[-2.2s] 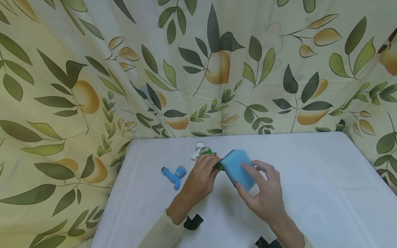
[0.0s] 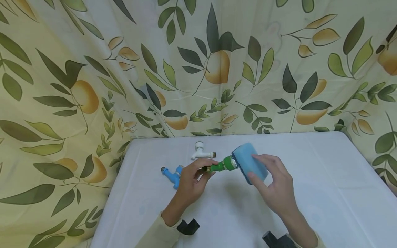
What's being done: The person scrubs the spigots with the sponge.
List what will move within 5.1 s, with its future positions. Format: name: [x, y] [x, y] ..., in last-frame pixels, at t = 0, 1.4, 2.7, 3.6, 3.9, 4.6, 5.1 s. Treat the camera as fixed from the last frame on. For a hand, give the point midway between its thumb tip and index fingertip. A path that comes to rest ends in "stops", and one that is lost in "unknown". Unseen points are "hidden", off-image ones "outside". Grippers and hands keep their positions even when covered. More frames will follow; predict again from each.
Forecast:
blue sponge: [249, 163] [241, 168] [250, 163] [253, 165] stops
green spigot: [222, 165] [217, 163] [195, 160] [170, 152] [171, 156] stops
left hand: [221, 167] [219, 165] [195, 156] [169, 147] [170, 150] [169, 154] [169, 155]
right hand: [258, 164] [252, 170] [257, 165] [261, 167] stops

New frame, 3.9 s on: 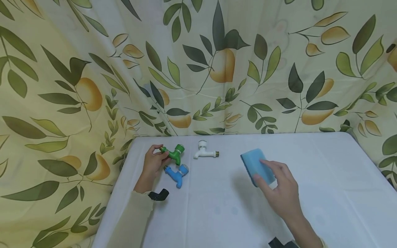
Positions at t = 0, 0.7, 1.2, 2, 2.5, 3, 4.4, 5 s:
blue sponge: [257, 167] [257, 167] [258, 167] [259, 168] [257, 168] [257, 169] [250, 167] [243, 166]
white spigot: [204, 152] [204, 152] [204, 152] [204, 152] [204, 152] [205, 151] [214, 162] [221, 166]
left hand: [173, 149] [172, 153] [172, 154] [197, 144] [206, 149] [206, 150] [213, 162] [224, 167]

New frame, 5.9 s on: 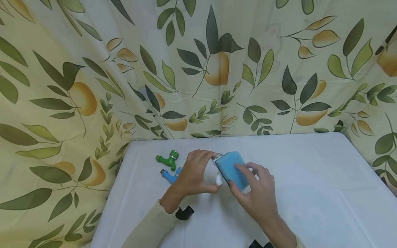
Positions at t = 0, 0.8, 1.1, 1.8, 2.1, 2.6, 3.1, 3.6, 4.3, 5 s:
blue sponge: [233, 171] [240, 168] [232, 174] [239, 171] [237, 172] [246, 167] [243, 168] [240, 168] [234, 170] [233, 176]
white spigot: [218, 170] [222, 171] [219, 158] [221, 171] [221, 171] [224, 171] [224, 170] [222, 170] [219, 172] [219, 157]
right hand: [241, 174] [244, 173] [240, 176] [245, 175] [244, 175] [252, 172] [249, 172] [246, 173] [242, 176] [241, 180]

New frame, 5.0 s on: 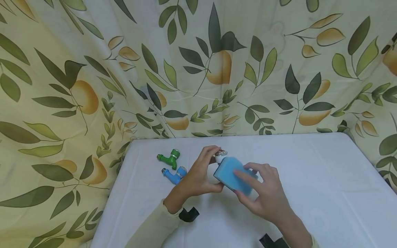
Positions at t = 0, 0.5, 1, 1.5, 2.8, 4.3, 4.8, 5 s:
blue sponge: [234, 176] [235, 177] [233, 179] [232, 180] [244, 169] [248, 165] [245, 167] [240, 170]
white spigot: [220, 157] [222, 158] [222, 158] [222, 159] [222, 171] [228, 171] [228, 171] [224, 174]
right hand: [243, 180] [244, 182] [241, 183] [241, 184] [251, 175] [252, 170] [249, 171] [247, 174]

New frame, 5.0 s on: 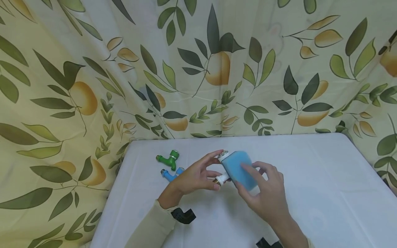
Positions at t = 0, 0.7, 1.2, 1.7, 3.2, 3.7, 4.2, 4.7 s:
blue sponge: [239, 171] [234, 178] [234, 178] [236, 175] [239, 178] [243, 174] [245, 172] [248, 166]
white spigot: [223, 175] [224, 155] [224, 155] [222, 154] [224, 156] [222, 165] [223, 161] [224, 161]
left hand: [229, 168] [227, 165] [226, 164] [226, 165] [233, 168] [232, 168] [228, 165] [224, 158]
right hand: [245, 175] [242, 181] [242, 181] [244, 178] [247, 180] [247, 179] [251, 175] [254, 171]

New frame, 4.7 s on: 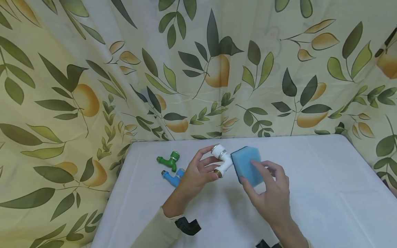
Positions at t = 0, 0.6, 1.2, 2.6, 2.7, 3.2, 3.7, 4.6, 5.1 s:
blue sponge: [247, 166] [247, 166] [242, 169] [247, 165] [249, 165] [245, 166] [247, 165] [236, 176] [240, 174]
left hand: [223, 158] [221, 156] [220, 155] [219, 155] [219, 155] [219, 155] [220, 156] [221, 159] [226, 167]
right hand: [253, 171] [251, 171] [247, 173] [252, 172] [253, 170] [250, 172] [252, 171] [243, 181] [246, 180]

